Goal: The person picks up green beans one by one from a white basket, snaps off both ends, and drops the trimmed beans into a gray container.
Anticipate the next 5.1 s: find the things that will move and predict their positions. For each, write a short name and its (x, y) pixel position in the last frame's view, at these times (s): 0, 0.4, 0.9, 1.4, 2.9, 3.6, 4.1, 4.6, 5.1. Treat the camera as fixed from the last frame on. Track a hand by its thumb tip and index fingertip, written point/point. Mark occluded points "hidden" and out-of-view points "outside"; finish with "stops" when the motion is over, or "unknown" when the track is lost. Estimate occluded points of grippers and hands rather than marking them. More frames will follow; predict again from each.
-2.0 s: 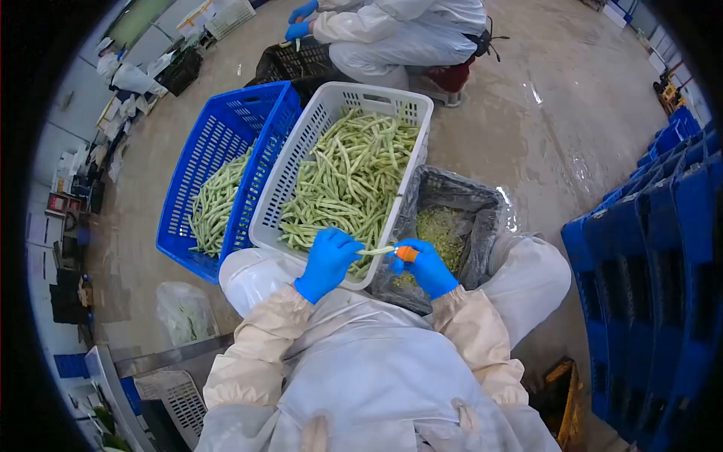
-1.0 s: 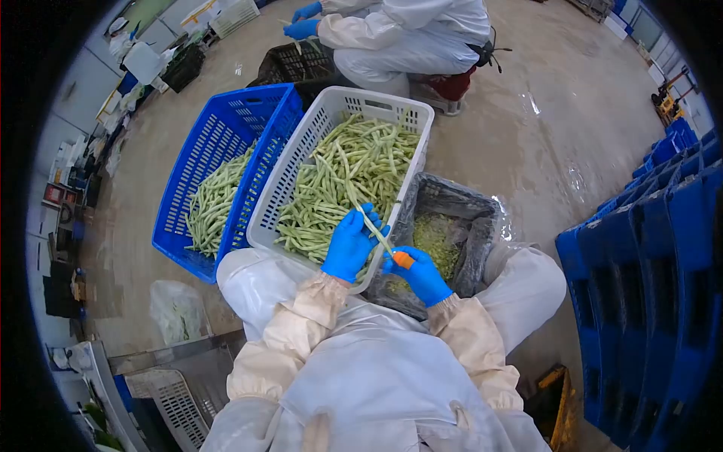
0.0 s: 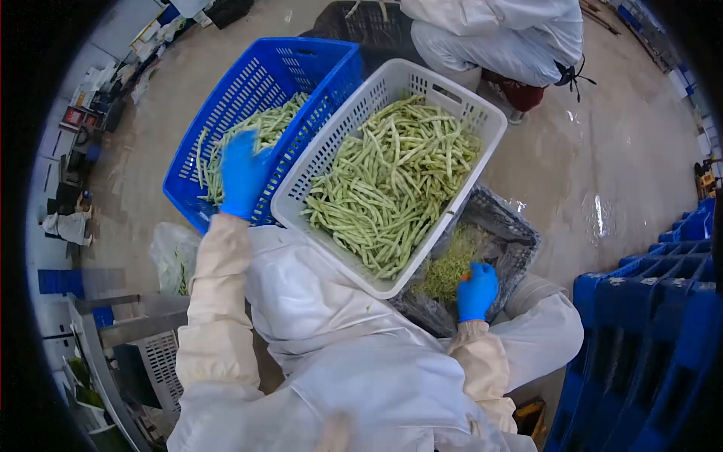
green bean: hidden hidden (392, 240) (394, 269) (391, 211) (452, 229) (284, 160) hidden hidden
left hand: (269, 151)/(264, 132) (399, 237)/(397, 238) (371, 244)/(375, 241) (373, 265)/(379, 262) (381, 193)/(397, 186) (454, 237)/(455, 235) (275, 187)/(274, 183) (397, 230)/(391, 225) (377, 233)/(376, 231)
right hand: (466, 272)/(471, 270) (446, 274)/(453, 272) (452, 262)/(458, 250) (441, 288)/(434, 284) (462, 276)/(459, 267) (420, 291)/(422, 283) (504, 274)/(497, 275) (442, 279)/(446, 275) (451, 264)/(454, 253)

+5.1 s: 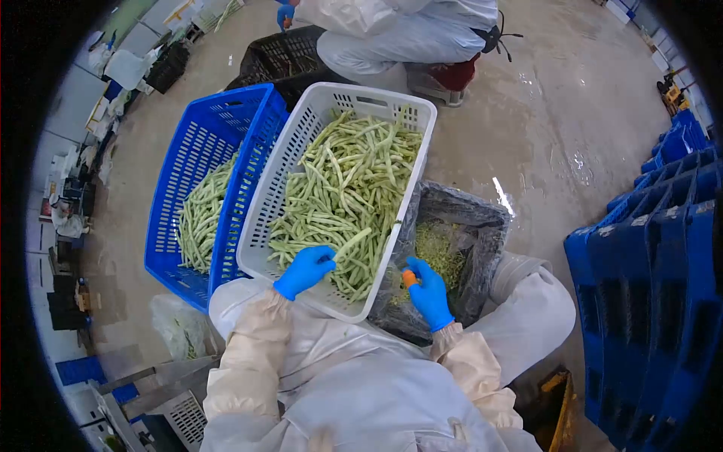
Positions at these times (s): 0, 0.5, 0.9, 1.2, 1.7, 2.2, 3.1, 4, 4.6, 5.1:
green bean: (347, 245) (358, 269) (385, 270) (261, 247) hidden hidden hidden hidden hidden hidden
green bean: hidden hidden hidden hidden hidden (348, 241) (394, 268) (383, 293) (367, 279) (385, 275)
left hand: (330, 264)/(330, 261) (354, 273)/(362, 271) (374, 284)/(374, 278) (258, 262)/(257, 251) (350, 267)/(351, 267) (349, 247)/(345, 245) (394, 281)/(393, 271) (388, 295)/(394, 285) (370, 268)/(373, 260) (391, 280)/(386, 264)
right hand: (409, 274)/(410, 262) (393, 305)/(384, 295) (388, 309)/(386, 300) (442, 277)/(444, 270) (415, 278)/(417, 273) (411, 281)/(409, 272) (397, 293)/(398, 287) (398, 303)/(392, 304) (396, 298)/(396, 286) (397, 298)/(394, 291)

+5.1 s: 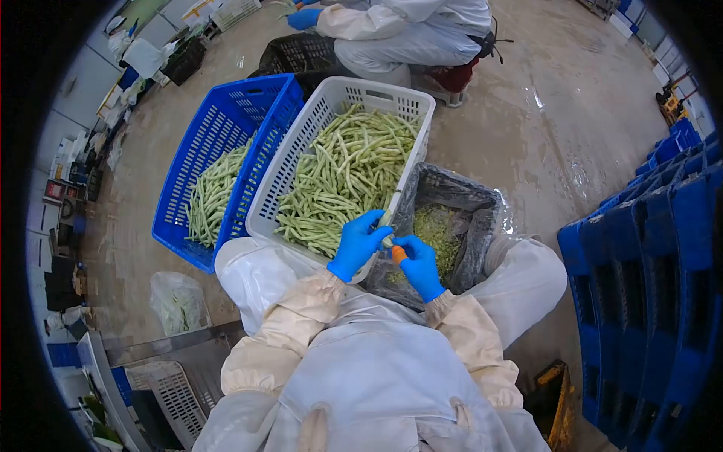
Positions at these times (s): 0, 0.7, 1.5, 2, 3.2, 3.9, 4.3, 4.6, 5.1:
green bean: (384, 227) (318, 229) hidden hidden hidden hidden hidden hidden hidden
green bean: hidden hidden hidden (381, 228) (389, 239) (394, 241) (393, 242) (370, 225) (345, 187)
left hand: (389, 229)/(386, 217) (315, 219)/(324, 216) (388, 224)/(384, 223) (373, 238)/(371, 236) (378, 253)/(378, 248) (392, 252)/(398, 252) (386, 245)/(394, 243) (370, 222)/(379, 221) (330, 177)/(339, 175)
right hand: (394, 250)/(392, 245) (423, 233)/(422, 228) (398, 244)/(399, 238) (405, 221)/(407, 209) (420, 236)/(420, 232) (410, 247)/(399, 249) (396, 257)/(388, 257) (392, 267)/(393, 268) (415, 257)/(418, 245)

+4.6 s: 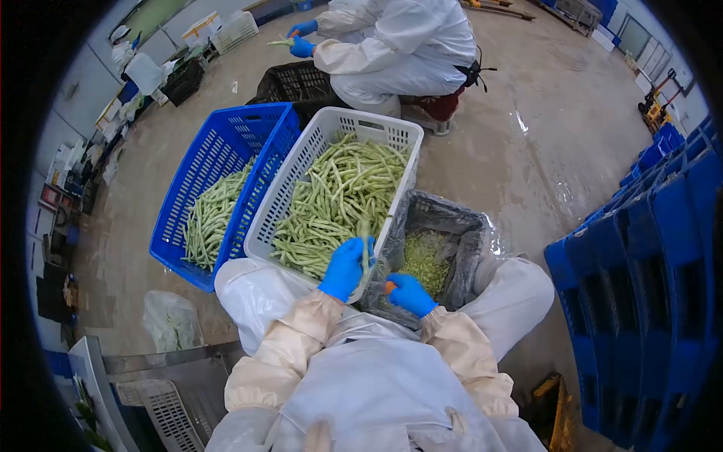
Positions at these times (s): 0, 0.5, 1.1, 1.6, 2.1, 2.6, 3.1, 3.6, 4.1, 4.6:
green bean: (365, 246) (342, 212) (361, 232) (368, 237) (214, 177) hidden hidden hidden hidden hidden
green bean: hidden hidden hidden hidden hidden hidden (356, 241) (349, 261) (376, 256) (357, 228)
left hand: (365, 244)/(373, 243) (328, 202)/(336, 200) (357, 218)/(359, 222) (369, 229)/(368, 228) (215, 196)/(207, 190) (371, 255)/(364, 257) (338, 247)/(338, 241) (336, 267)/(339, 256) (367, 267)/(370, 263) (353, 213)/(366, 208)
right hand: (386, 287)/(387, 288) (407, 276)/(410, 265) (387, 276)/(387, 263) (387, 280)/(386, 271) (427, 275)/(428, 265) (400, 282)/(404, 276) (403, 245)/(406, 232) (395, 266)/(392, 257) (408, 256)/(401, 256) (397, 263)/(395, 254)

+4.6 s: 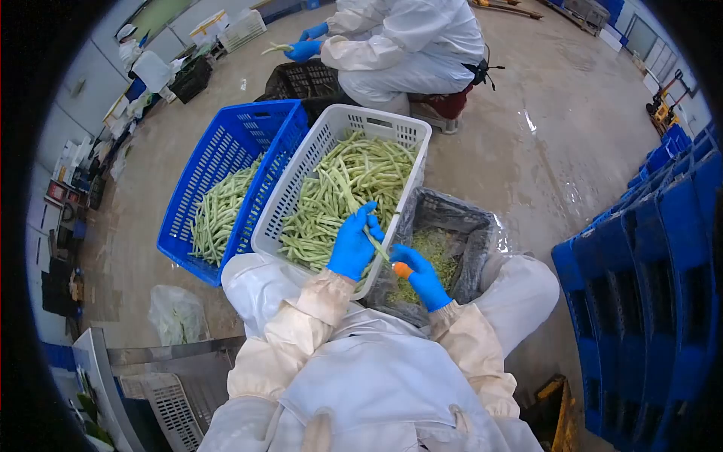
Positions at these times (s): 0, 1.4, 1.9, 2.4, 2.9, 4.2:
curved green bean: hidden hidden hidden (354, 247) (370, 252) (357, 264)
left hand: (360, 209)/(373, 204) (263, 188)/(258, 188) (355, 255)/(350, 256) (342, 229)/(345, 237) (358, 252)/(359, 252) (359, 236)/(365, 244)
right hand: (404, 260)/(402, 251) (417, 256)/(421, 255) (406, 255)/(407, 250) (394, 256)/(396, 241) (398, 261)/(392, 258) (375, 289)/(372, 290)

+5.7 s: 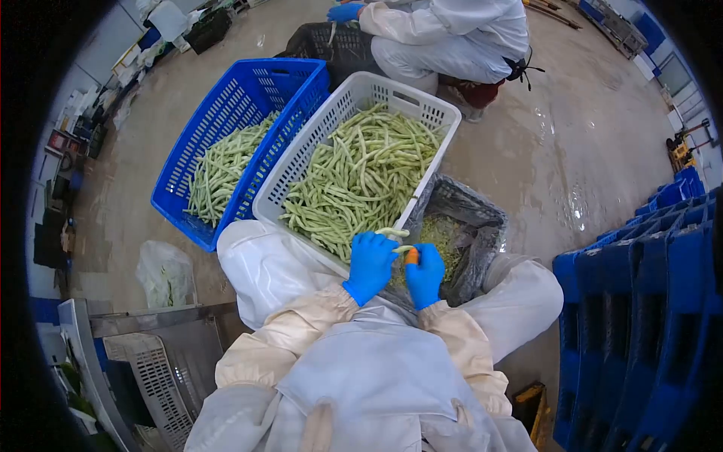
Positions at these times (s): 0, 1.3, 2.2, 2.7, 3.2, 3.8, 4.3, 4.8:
curved green bean: (390, 237) (220, 176) hidden hidden hidden hidden hidden hidden
green bean: hidden hidden hidden (392, 251) (391, 259) (375, 257) (363, 233) (361, 226)
left hand: (395, 255)/(395, 247) (203, 164)/(211, 160) (341, 220)/(342, 215) (368, 263)/(376, 256) (390, 263)/(395, 249) (376, 263)/(380, 253) (354, 201)/(367, 201) (351, 184)/(362, 181)
right hand: (412, 253)/(414, 251) (446, 244)/(442, 244) (418, 257)/(423, 249) (428, 243)/(422, 231) (416, 259)/(409, 250) (406, 268)/(397, 268) (419, 256)/(413, 256) (403, 265)/(390, 262)

